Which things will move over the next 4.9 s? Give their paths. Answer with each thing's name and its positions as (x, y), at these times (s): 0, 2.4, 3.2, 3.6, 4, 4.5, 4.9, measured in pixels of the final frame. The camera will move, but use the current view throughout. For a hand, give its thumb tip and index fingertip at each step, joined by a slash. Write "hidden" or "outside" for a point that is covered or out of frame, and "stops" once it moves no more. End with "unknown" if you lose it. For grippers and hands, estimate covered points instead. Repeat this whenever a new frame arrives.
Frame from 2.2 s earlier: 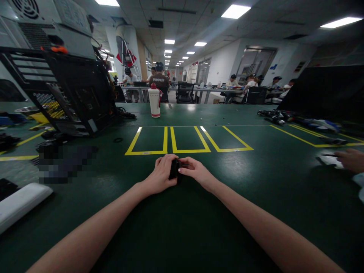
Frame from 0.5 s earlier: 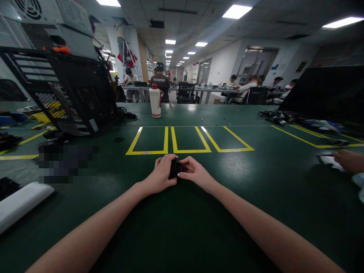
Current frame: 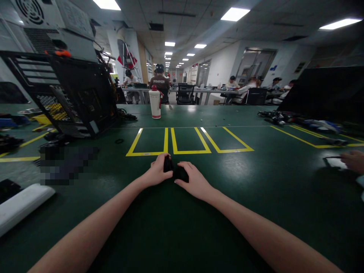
black computer mouse: (174, 170) (74, 258) (176, 170) stops
left hand: (172, 171)/(172, 157) (91, 251)/(107, 224) (178, 178)/(181, 158) stops
right hand: (178, 180)/(177, 165) (223, 233)/(216, 217) (178, 176)/(177, 165) (179, 172)/(178, 165) (179, 172)/(178, 167) (179, 175)/(178, 166) (180, 172)/(178, 165)

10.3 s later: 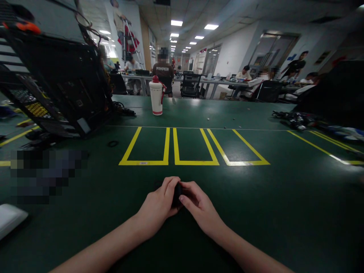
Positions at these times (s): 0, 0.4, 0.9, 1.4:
black computer mouse: (177, 194) (176, 194) (176, 197) (172, 211)
left hand: (173, 207)/(180, 180) (175, 206)/(181, 180) (175, 207)/(180, 182) (172, 220)/(176, 193)
right hand: (182, 198)/(178, 185) (182, 198)/(178, 187) (182, 200)/(178, 190) (178, 216)/(175, 206)

